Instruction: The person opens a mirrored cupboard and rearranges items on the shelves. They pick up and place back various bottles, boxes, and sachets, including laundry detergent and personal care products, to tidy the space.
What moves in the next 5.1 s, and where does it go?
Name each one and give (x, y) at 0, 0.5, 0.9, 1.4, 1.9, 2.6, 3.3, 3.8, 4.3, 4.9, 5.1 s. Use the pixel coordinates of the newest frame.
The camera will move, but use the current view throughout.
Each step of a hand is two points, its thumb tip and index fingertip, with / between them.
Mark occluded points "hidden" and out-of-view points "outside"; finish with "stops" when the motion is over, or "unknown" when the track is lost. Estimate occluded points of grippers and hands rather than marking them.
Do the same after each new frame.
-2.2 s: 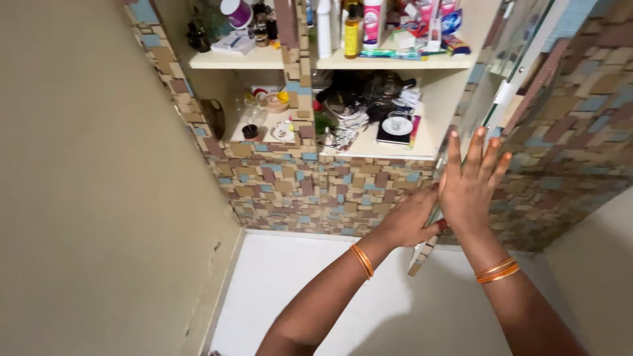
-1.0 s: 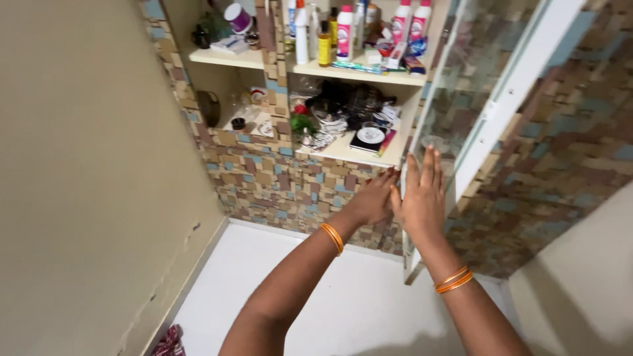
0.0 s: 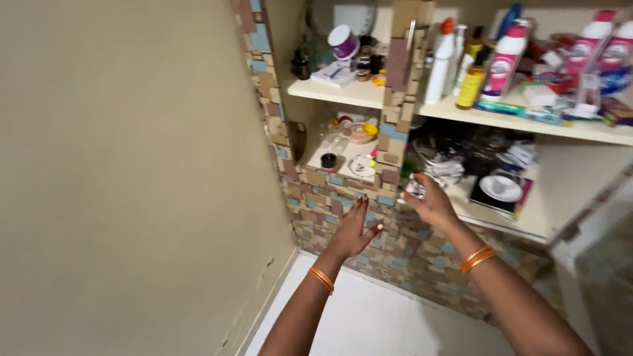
glass cupboard door with mosaic frame: (331, 69) (342, 84) (342, 93) (253, 107) (199, 110) (203, 134) (213, 140) stops
left hand: (382, 226)/(366, 197) (361, 198)/(345, 177) (377, 204)/(359, 183) (286, 211)/(253, 193) (231, 225)/(196, 206) (250, 213)/(215, 208) (392, 260)/(379, 224) (453, 225)/(437, 193) (476, 203)/(464, 176) (452, 148)/(448, 124) (439, 145)/(434, 116)
right hand: (403, 194)/(418, 176) (390, 147)/(402, 139) (386, 160)/(393, 158) (288, 221)/(289, 195) (250, 244)/(268, 209) (315, 239)/(332, 211) (389, 240)/(403, 224) (480, 218)/(488, 207) (514, 148)/(525, 136) (492, 153)/(509, 129) (493, 153)/(510, 127)

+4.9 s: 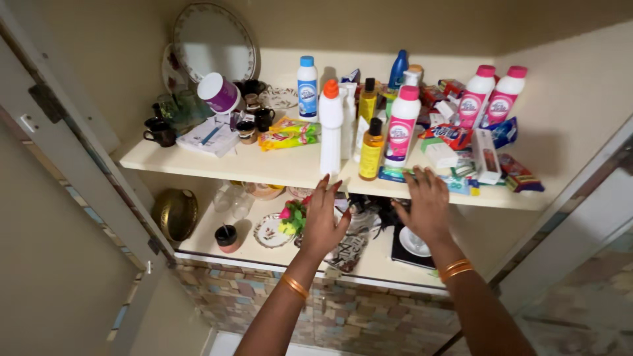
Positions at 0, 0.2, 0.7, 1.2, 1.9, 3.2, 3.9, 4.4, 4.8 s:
blue-green toothbrush pack: (425, 180) (425, 180) (425, 180) (425, 180) (425, 180) (438, 213) (428, 239) (432, 247) (456, 243)
left hand: (348, 211)/(337, 181) (334, 204)/(319, 169) (324, 214)/(317, 175) (300, 190)/(293, 174) (297, 204)/(282, 167) (409, 251)/(401, 215) (408, 230)/(416, 242) (408, 240)/(415, 249) (395, 264)/(399, 261)
right hand: (395, 202)/(406, 171) (397, 201)/(407, 170) (395, 199)/(405, 168) (347, 201)/(351, 184) (406, 187)/(411, 177) (471, 230)/(476, 221) (465, 260)/(474, 239) (472, 263)/(473, 246) (480, 271)/(478, 255)

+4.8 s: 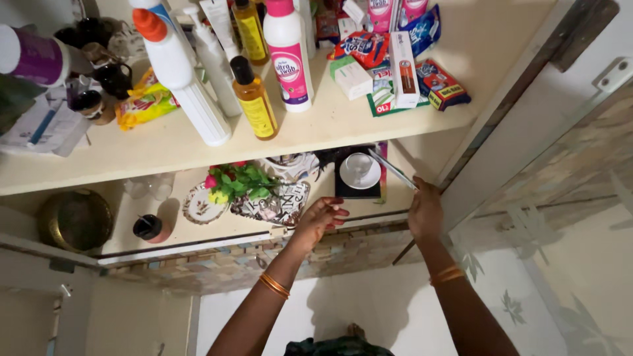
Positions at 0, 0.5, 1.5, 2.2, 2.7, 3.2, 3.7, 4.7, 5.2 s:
blue-green toothbrush pack: (394, 169) (395, 181) (387, 190) (387, 190) (387, 190) (387, 190) (387, 190) hidden hidden
white and red toothpaste box: (404, 69) (404, 69) (404, 69) (404, 60) (363, 59) (374, 47) (397, 91) (121, 158) (119, 196)
white bottle with orange cap: (183, 79) (183, 79) (183, 79) (183, 79) (183, 79) (205, 71) (209, 74) stops
left hand: (335, 208)/(340, 202) (341, 240)/(345, 230) (335, 150)/(336, 138) (346, 139)/(345, 119) (227, 126)/(175, 104) (235, 125)/(200, 95) (234, 145)/(192, 116) (131, 194)/(103, 181) (97, 218)/(82, 204)
right hand: (419, 193)/(416, 177) (393, 202)/(397, 184) (390, 110)/(390, 97) (392, 91)/(407, 61) (368, 97)/(374, 71) (409, 70)/(402, 66) (442, 67)/(411, 58) (301, 119)/(307, 112) (143, 191)/(120, 151)

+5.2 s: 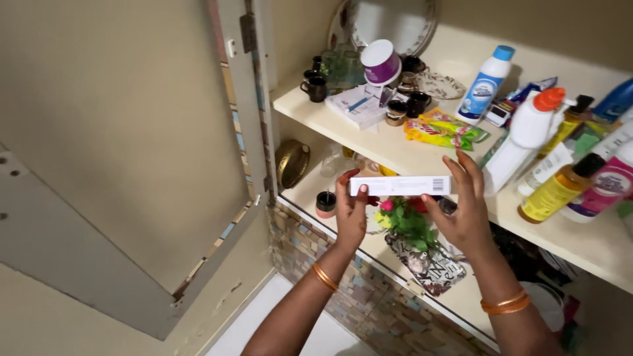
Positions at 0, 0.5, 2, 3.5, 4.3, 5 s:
white and red toothpaste box: (400, 186) (329, 128) (317, 107) stops
white bottle with orange cap: (520, 141) (520, 141) (522, 144) (405, 94) (406, 96) (408, 100)
yellow and green sachets: (445, 131) (445, 131) (445, 131) (445, 131) (466, 133) (527, 148)
left hand: (365, 186)/(359, 170) (285, 182)/(278, 164) (513, 193)/(492, 153) (407, 137)/(386, 116) (407, 138)/(386, 116) (429, 162)/(401, 137)
right hand: (430, 197)/(449, 164) (350, 148)/(354, 126) (539, 213)/(579, 192) (462, 197)/(478, 178) (458, 152)/(453, 135) (531, 204)/(604, 185)

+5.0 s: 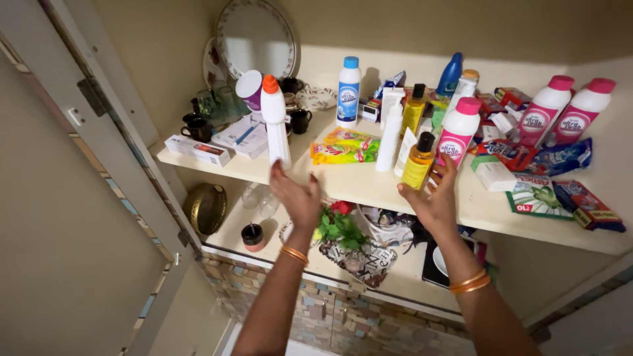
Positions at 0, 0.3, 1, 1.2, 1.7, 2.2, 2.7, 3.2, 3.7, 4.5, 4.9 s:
white pump bottle: (390, 136) (390, 136) (382, 146) (331, 142) (304, 142) stops
yellow oil bottle with black cap: (417, 164) (413, 166) (419, 167) (419, 167) (416, 166) (354, 153) (344, 147) stops
small white tube: (405, 151) (405, 151) (409, 155) (407, 156) (403, 159) (340, 153) (326, 148) (320, 146) stops
pink and white Ultra Wash bottle: (456, 137) (456, 137) (456, 137) (456, 137) (456, 137) (456, 137) (456, 137) (456, 137) (449, 141) (402, 155) (389, 157)
left hand: (314, 176)/(280, 160) (380, 180)/(369, 150) (388, 173)/(365, 148) (342, 170)/(311, 148) (323, 176)/(293, 160) (323, 185)/(320, 170) (324, 184)/(315, 170) (323, 185)/(314, 169) (347, 180)/(324, 169) (337, 174)/(318, 164) (322, 191)/(306, 173)
right hand: (400, 187)/(443, 156) (391, 178)/(402, 159) (396, 182)/(405, 165) (396, 182)/(404, 168) (394, 180)/(403, 171) (338, 172)/(349, 160) (328, 168)/(347, 146) (406, 169)/(436, 151) (424, 169)/(459, 146) (394, 190)/(406, 172) (391, 193)/(393, 180)

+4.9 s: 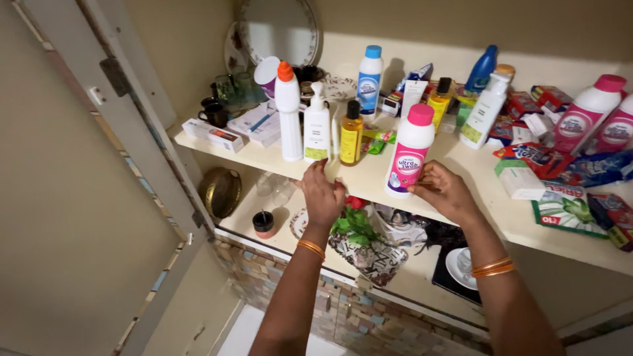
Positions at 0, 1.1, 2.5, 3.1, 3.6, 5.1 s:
pink and white Ultra Wash bottle: (410, 151) (335, 135) stops
white and green soap box: (519, 180) (519, 180) (518, 178) (448, 184) (427, 177) (379, 171)
left hand: (337, 182)/(322, 163) (343, 177)/(319, 156) (422, 184)/(419, 158) (418, 179)/(416, 154) (420, 187)/(416, 162) (488, 224)/(497, 205)
right hand: (410, 190)/(414, 176) (356, 179)/(358, 172) (505, 190)/(534, 171) (461, 202)/(465, 175) (450, 190)/(459, 169) (542, 227)/(566, 208)

